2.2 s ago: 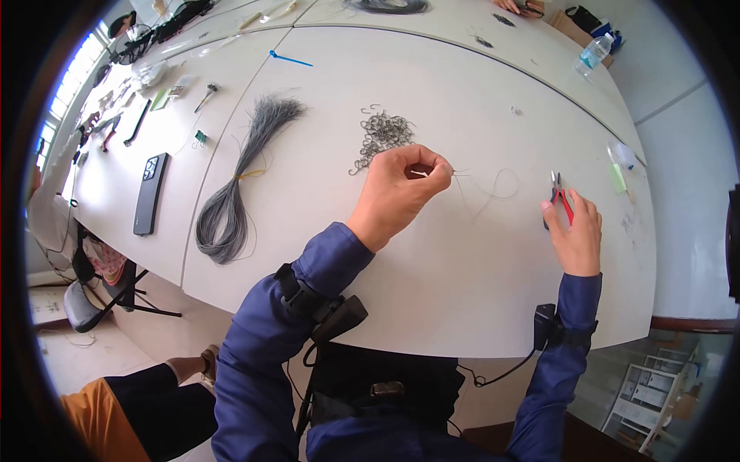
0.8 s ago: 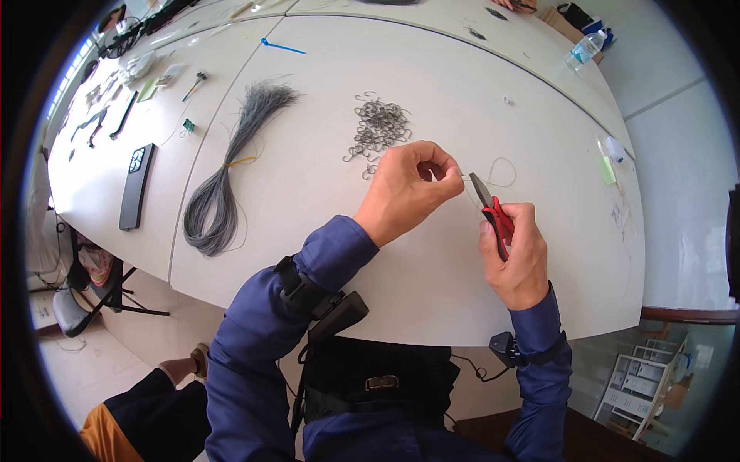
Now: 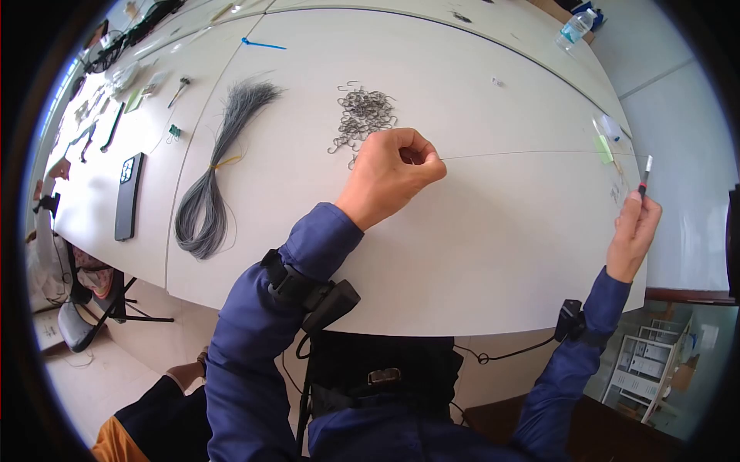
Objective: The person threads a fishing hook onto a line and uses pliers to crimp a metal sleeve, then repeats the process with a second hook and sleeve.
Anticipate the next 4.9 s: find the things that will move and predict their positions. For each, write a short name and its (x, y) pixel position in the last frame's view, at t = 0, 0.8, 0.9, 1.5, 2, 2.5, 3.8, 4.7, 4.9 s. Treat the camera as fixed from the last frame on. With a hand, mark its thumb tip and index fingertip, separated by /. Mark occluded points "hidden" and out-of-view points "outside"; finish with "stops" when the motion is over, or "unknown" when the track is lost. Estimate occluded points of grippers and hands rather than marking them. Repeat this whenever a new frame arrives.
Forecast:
red and black pliers: (643, 189) (494, 183) (492, 189) (594, 209) (533, 202) (496, 183) (482, 201) (477, 206) (470, 201)
thin gray fishing line strand: (538, 152) (496, 149) (490, 142) (516, 181) (506, 145) (513, 127) (502, 127) stops
small metal fishing hook: (442, 161) (456, 180) (455, 181) (453, 177) (458, 163) (463, 173) (458, 171) stops
left hand: (436, 162)/(427, 166) (451, 179)/(446, 180) (453, 178)/(444, 180) (445, 177)/(443, 182) (450, 163)/(447, 170) (458, 175)/(452, 179) (450, 175)/(448, 172) stops
right hand: (633, 195)/(632, 198) (478, 192)/(480, 199) (474, 194)/(480, 204) (583, 191)/(584, 203) (517, 192)/(512, 194) (475, 168)/(470, 180) (465, 204)/(480, 189) (464, 209)/(478, 204) (459, 209)/(472, 207)

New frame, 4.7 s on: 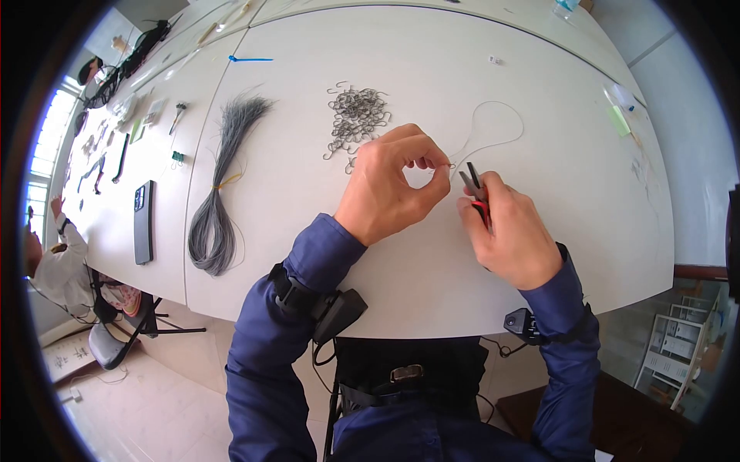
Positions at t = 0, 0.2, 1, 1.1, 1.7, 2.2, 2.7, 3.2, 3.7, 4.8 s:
red and black pliers: (480, 199) (473, 194) (471, 198) (474, 197) (471, 198) (476, 199) (480, 211) (470, 217) stops
thin gray fishing line strand: (497, 110) (495, 109) (488, 108) (486, 108) (486, 108) (485, 109) (487, 109) (483, 108) (487, 118) (640, 271)
small metal fishing hook: (451, 166) (452, 166) (453, 167) (454, 167) (453, 166) (454, 165) (456, 146) (464, 155) (518, 163) hidden
left hand: (440, 170)/(438, 166) (443, 172)/(444, 167) (440, 176)/(442, 168) (439, 174)/(441, 167) (439, 175)/(441, 168) (439, 173)/(439, 168) (442, 153)/(441, 148) (443, 160)/(448, 151) (444, 161)/(447, 152) (482, 219)/(499, 209)
right hand: (467, 203)/(483, 196) (462, 203)/(477, 199) (460, 205)/(474, 203) (462, 203)/(476, 202) (458, 204)/(475, 209) (462, 203)/(478, 209) (468, 208)/(488, 196) (464, 180)/(478, 160) (524, 167)/(523, 170) (672, 250)/(667, 247)

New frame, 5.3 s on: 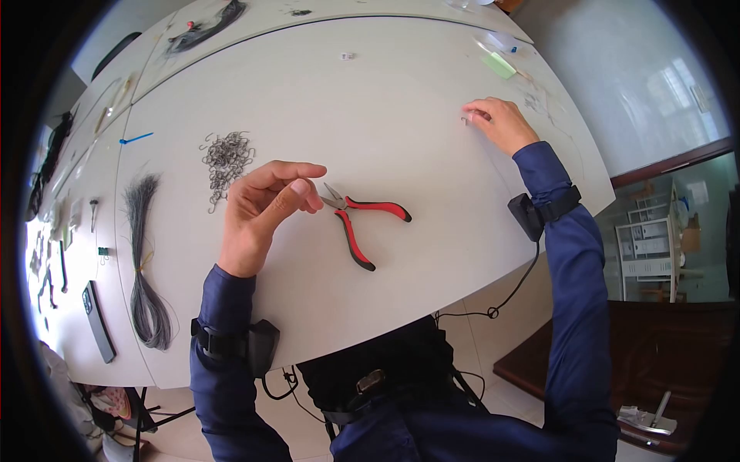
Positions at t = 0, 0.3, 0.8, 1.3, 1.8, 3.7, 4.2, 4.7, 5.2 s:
left hand: (303, 181)/(319, 173) (295, 177)/(313, 170) (290, 174)/(310, 167) (295, 176)/(315, 170) (296, 177)/(315, 172) outside outside unknown
right hand: (472, 114)/(470, 109) (489, 139)/(483, 125) (487, 128)/(475, 109) (510, 241)/(520, 208) (482, 169)/(495, 137) (452, 357)/(439, 348) (445, 359)/(435, 357) unknown

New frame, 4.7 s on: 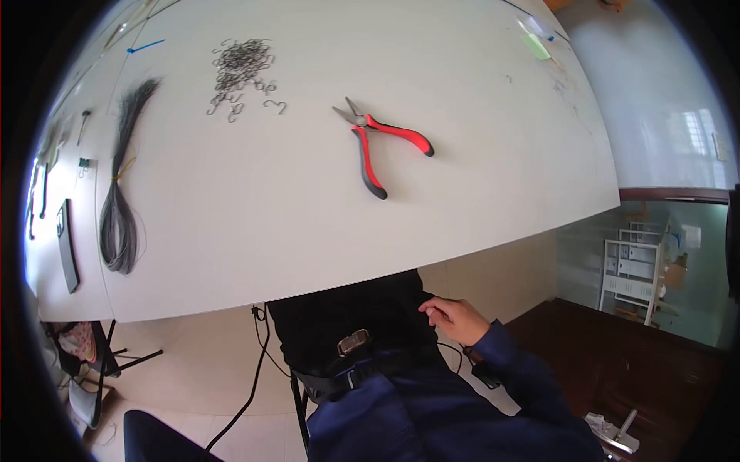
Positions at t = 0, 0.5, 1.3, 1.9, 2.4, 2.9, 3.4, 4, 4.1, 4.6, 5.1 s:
red and black pliers: (373, 136) (373, 136) (373, 136) (373, 136) (373, 136) (373, 136) (373, 136) (373, 136) (373, 136) (373, 136) (384, 67)
bundle of gray fishing lines: (117, 181) (117, 181) (117, 181) (117, 181) (117, 177) (111, 172) (123, 166) (113, 145) (121, 164) stops
thin gray fishing line strand: hidden hidden hidden hidden hidden hidden (123, 199) (438, 203) (388, 203) (322, 179) (385, 175)

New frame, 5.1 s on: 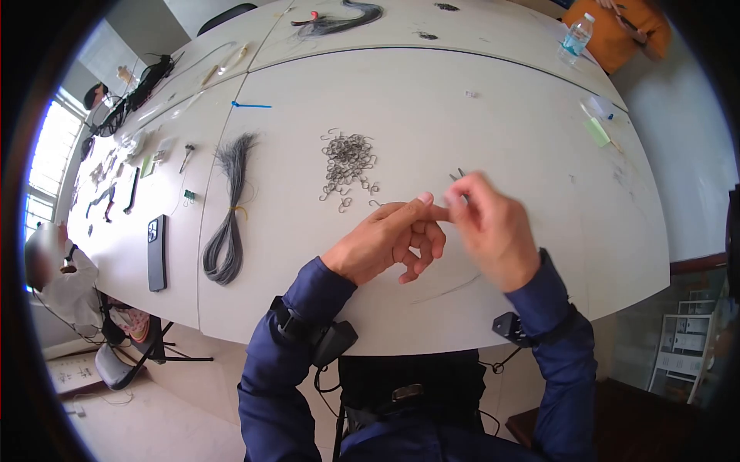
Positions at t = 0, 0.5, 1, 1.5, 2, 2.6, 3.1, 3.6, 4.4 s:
red and black pliers: (465, 196) (473, 199) (495, 150) stops
thin gray fishing line strand: (457, 286) (456, 298) (444, 219) (453, 197) (448, 212) (450, 244) (482, 288) (480, 291) hidden
left hand: (426, 193)/(444, 226) (420, 197)/(431, 214) (435, 205)/(448, 223) (336, 148)/(361, 147) (369, 171)/(389, 183) (384, 183)/(392, 180) (380, 214)/(389, 201) (377, 212)/(382, 204) (379, 213)/(381, 207)
right hand: (455, 196)/(462, 196) (464, 223)/(476, 208) (453, 226)/(461, 222) (493, 220)/(493, 231) (492, 188)/(490, 186) (453, 165)/(440, 172) (456, 171)/(449, 180) (451, 174)/(445, 185) (447, 179)/(440, 189)

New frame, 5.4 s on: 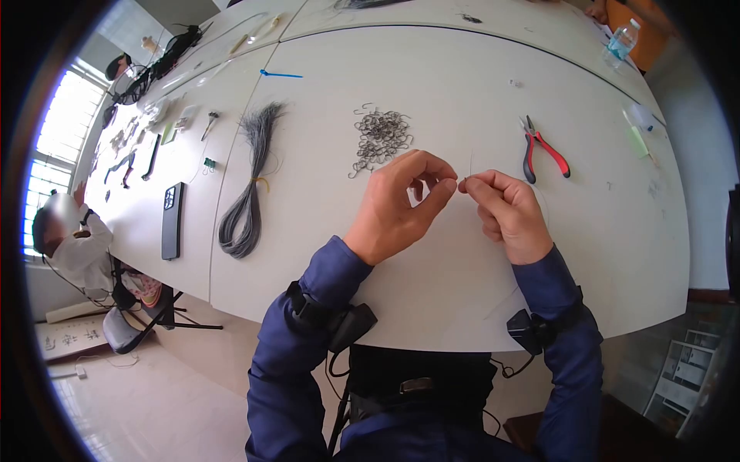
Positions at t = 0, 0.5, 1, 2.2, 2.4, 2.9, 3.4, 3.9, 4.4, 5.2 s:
small metal fishing hook: (456, 181) (458, 184) hidden hidden hidden hidden hidden hidden (471, 168) (473, 163)
left hand: (450, 189)/(446, 182) (453, 188)/(451, 185) (452, 193)/(469, 175) (461, 198)/(459, 191) (460, 199)/(458, 192) (461, 198)/(458, 193) (449, 321)/(451, 294) (409, 360)/(419, 353) (466, 160)/(470, 171) (463, 163)/(473, 165)
right hand: (470, 182)/(463, 191) (467, 182)/(460, 191) (484, 167)/(477, 178) (485, 189)/(477, 195) (485, 189)/(474, 200) (489, 179)/(477, 191) (498, 172)/(487, 181) (491, 177)/(481, 182) (489, 168)/(475, 179) (483, 170)/(471, 180)

